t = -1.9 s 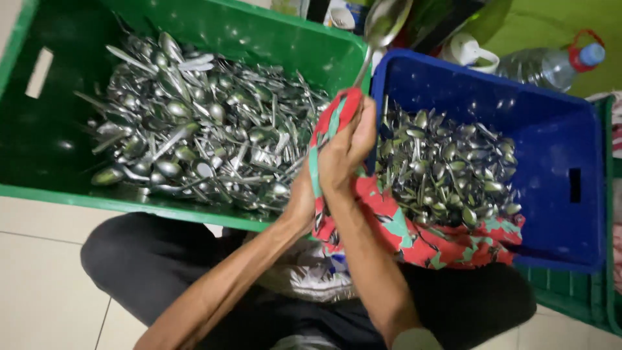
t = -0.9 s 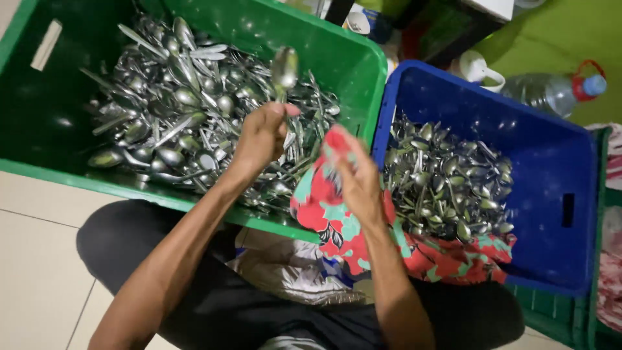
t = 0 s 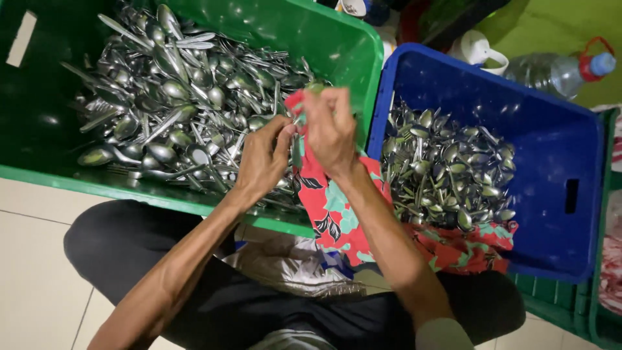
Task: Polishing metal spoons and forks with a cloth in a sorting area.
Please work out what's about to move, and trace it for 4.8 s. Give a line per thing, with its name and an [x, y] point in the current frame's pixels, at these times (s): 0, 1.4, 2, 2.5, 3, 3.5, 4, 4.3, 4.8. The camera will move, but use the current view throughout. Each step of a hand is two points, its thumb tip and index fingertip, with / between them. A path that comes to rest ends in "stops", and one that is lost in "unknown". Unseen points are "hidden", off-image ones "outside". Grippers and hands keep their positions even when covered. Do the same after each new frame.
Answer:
red floral cloth: [352, 212] [378, 212] [376, 215] [378, 215] [378, 214] [378, 216] [385, 216] [349, 196] [395, 205]
metal spoon: hidden hidden hidden hidden hidden hidden hidden [280, 89] [334, 108]
left hand: [292, 126]/[300, 134] [216, 54]/[241, 52] [244, 125]/[233, 123] [202, 116]/[201, 113] [261, 103]/[259, 103] [270, 121]/[269, 120] [249, 119]/[244, 102] [294, 116]/[295, 128] [344, 194]/[335, 151]
right hand: [311, 94]/[310, 86] [274, 181]/[287, 178] [268, 193]/[275, 190] [269, 194]/[275, 189] [272, 199]/[276, 192] [278, 194]/[277, 194] [296, 162]/[305, 163] [354, 110]/[350, 115] [455, 144]/[456, 139]

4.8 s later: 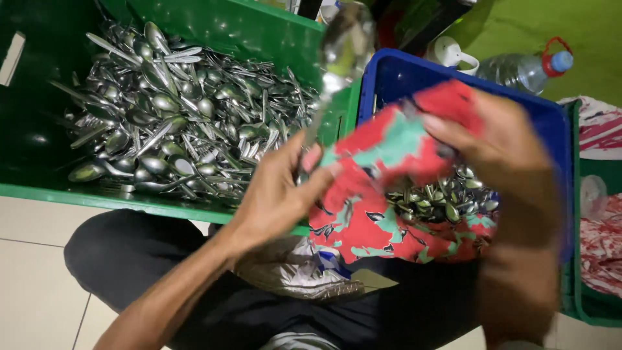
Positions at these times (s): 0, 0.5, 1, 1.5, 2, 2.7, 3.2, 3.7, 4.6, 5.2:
red floral cloth: [384, 185] [503, 294] [333, 200] [331, 191] [319, 206] [323, 212] [319, 198] [319, 202] [320, 202] [315, 204]
metal spoon: [326, 97] [316, 73] [307, 50] [285, 66] [277, 99] [278, 121] [262, 107] [283, 127] [275, 104] [294, 101]
left hand: [337, 174]/[328, 137] outside [316, 128]/[290, 122] [288, 120]/[277, 126] [260, 122]/[275, 135] [267, 136]/[276, 152] [251, 124]/[262, 134] [267, 138]/[270, 155] [261, 129]/[265, 141] [288, 137]/[285, 155]
right hand: [433, 129]/[434, 126] [604, 26]/[565, 26] [392, 89]/[385, 83] [381, 124]/[368, 116] [301, 110]/[310, 94] [295, 111]/[297, 102] [329, 92]/[337, 87] [307, 95]/[306, 85] [323, 90]/[327, 99] [296, 108]/[290, 103]

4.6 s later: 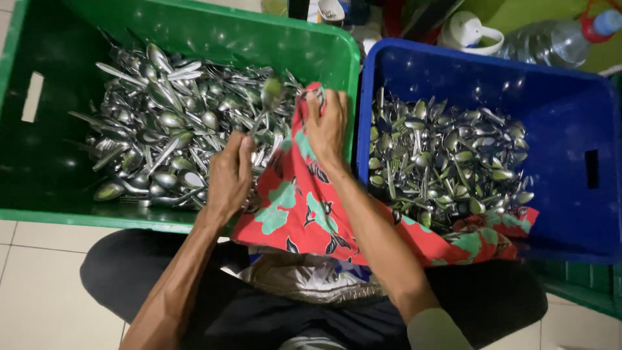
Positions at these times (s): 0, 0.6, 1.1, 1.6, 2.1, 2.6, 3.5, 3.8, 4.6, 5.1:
red floral cloth: [321, 209] [316, 211] [321, 215] [318, 224] [316, 225] [315, 222] [311, 216] [311, 218] [321, 227] [329, 220]
metal spoon: [262, 115] [283, 108] [290, 101] [225, 133] [232, 115] [176, 112] [259, 134] [261, 135] [260, 133] [224, 136]
left hand: [250, 142]/[257, 153] [279, 147]/[279, 165] [298, 164]/[292, 173] [207, 98]/[242, 113] [215, 107]/[243, 99] [179, 98]/[200, 95] [257, 147]/[256, 127] [255, 147]/[260, 125] [252, 119]/[269, 115] [207, 122]/[219, 116]
right hand: [311, 94]/[318, 101] [287, 115]/[281, 111] [299, 108]/[291, 119] [248, 153]/[241, 150] [260, 147]/[252, 144] [273, 140]/[269, 141] [278, 116]/[284, 100] [272, 121]/[271, 110] [263, 144]/[263, 155] [248, 165]/[244, 156]

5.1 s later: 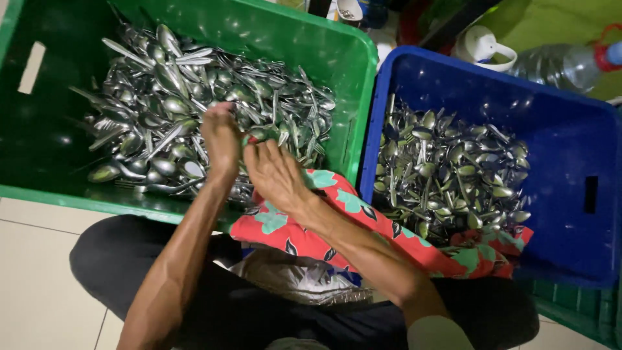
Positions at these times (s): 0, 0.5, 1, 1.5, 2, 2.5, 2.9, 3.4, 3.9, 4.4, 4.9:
red floral cloth: [335, 219] [338, 220] [322, 216] [323, 217] [323, 219] [334, 226] [357, 233] [364, 244] [355, 234] [314, 218] [314, 214]
metal spoon: [235, 126] [236, 126] [264, 134] [264, 125] [273, 120] [219, 129] hidden hidden hidden hidden hidden
metal fork: hidden hidden hidden hidden hidden hidden hidden hidden hidden [248, 119] [270, 135]
left hand: [219, 111]/[231, 106] [231, 109]/[226, 105] [262, 144]/[273, 139] [267, 143]/[279, 143] [276, 143]/[281, 136] [177, 94]/[202, 93] [370, 68]/[371, 57] [309, 98]/[297, 97] [270, 91]/[263, 82] [238, 137]/[252, 145] [261, 147]/[270, 158]
right hand: [258, 158]/[255, 148] [248, 165]/[262, 154] [275, 128]/[273, 122] [276, 122]/[264, 112] [288, 125]/[285, 128] [262, 154]/[262, 163] [265, 181]/[263, 179] [265, 179]/[262, 179] [270, 169]/[265, 154] [295, 122]/[287, 108] [293, 113]/[283, 99]

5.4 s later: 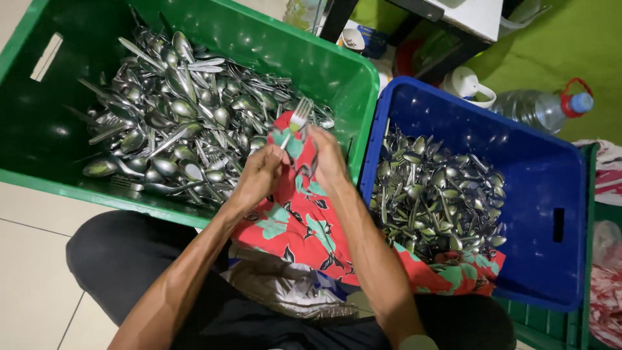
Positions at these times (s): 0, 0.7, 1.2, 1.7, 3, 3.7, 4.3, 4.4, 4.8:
red floral cloth: [321, 226] [319, 226] [316, 231] [314, 228] [310, 221] [317, 221] [318, 221] [317, 230] [317, 240]
metal fork: [290, 134] [274, 129] [258, 130] [267, 129] [275, 112] [287, 146] [295, 129] [296, 142] [276, 134]
left hand: [277, 153]/[288, 163] [273, 126]/[262, 129] [244, 97]/[243, 113] [254, 93]/[248, 116] [264, 124]/[278, 134] [276, 141]/[289, 153] [286, 147]/[297, 153] [296, 151]/[303, 158] [272, 114]/[288, 121]
right hand: [313, 126]/[307, 126] [280, 140]/[280, 141] [271, 152]/[273, 164] [272, 149]/[271, 153] [315, 132]/[313, 120] [341, 120]/[340, 104] [338, 117]/[329, 116] [313, 126]/[310, 123] [277, 149]/[275, 130]

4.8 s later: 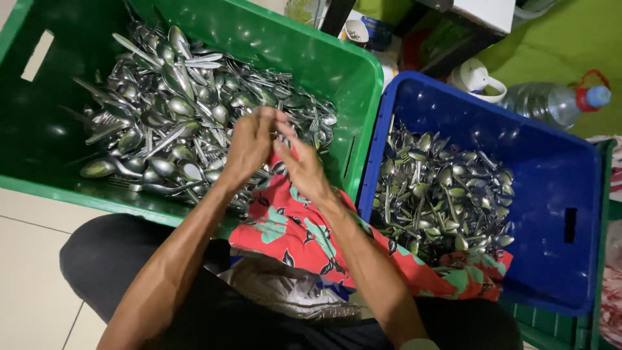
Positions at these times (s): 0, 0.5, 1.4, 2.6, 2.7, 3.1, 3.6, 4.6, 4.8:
red floral cloth: [319, 238] [318, 236] [314, 223] [353, 247] [355, 246] [343, 253] [351, 249] [345, 255] [346, 247]
metal fork: [274, 131] [264, 126] [268, 148] hidden hidden hidden hidden hidden hidden
left hand: [269, 111]/[286, 117] [254, 103]/[272, 106] [271, 121]/[279, 127] [347, 107]/[353, 107] [310, 130]/[299, 135] [279, 135]/[272, 145] [272, 133]/[265, 133] [273, 141]/[280, 133] [268, 143]/[261, 139]
right hand: [276, 146]/[273, 127] [270, 147]/[272, 152] [305, 129]/[304, 113] [248, 201]/[250, 191] [240, 199]/[247, 193] [231, 195]/[234, 191] [255, 197]/[257, 201] [237, 198]/[241, 197] [239, 195]/[241, 196]

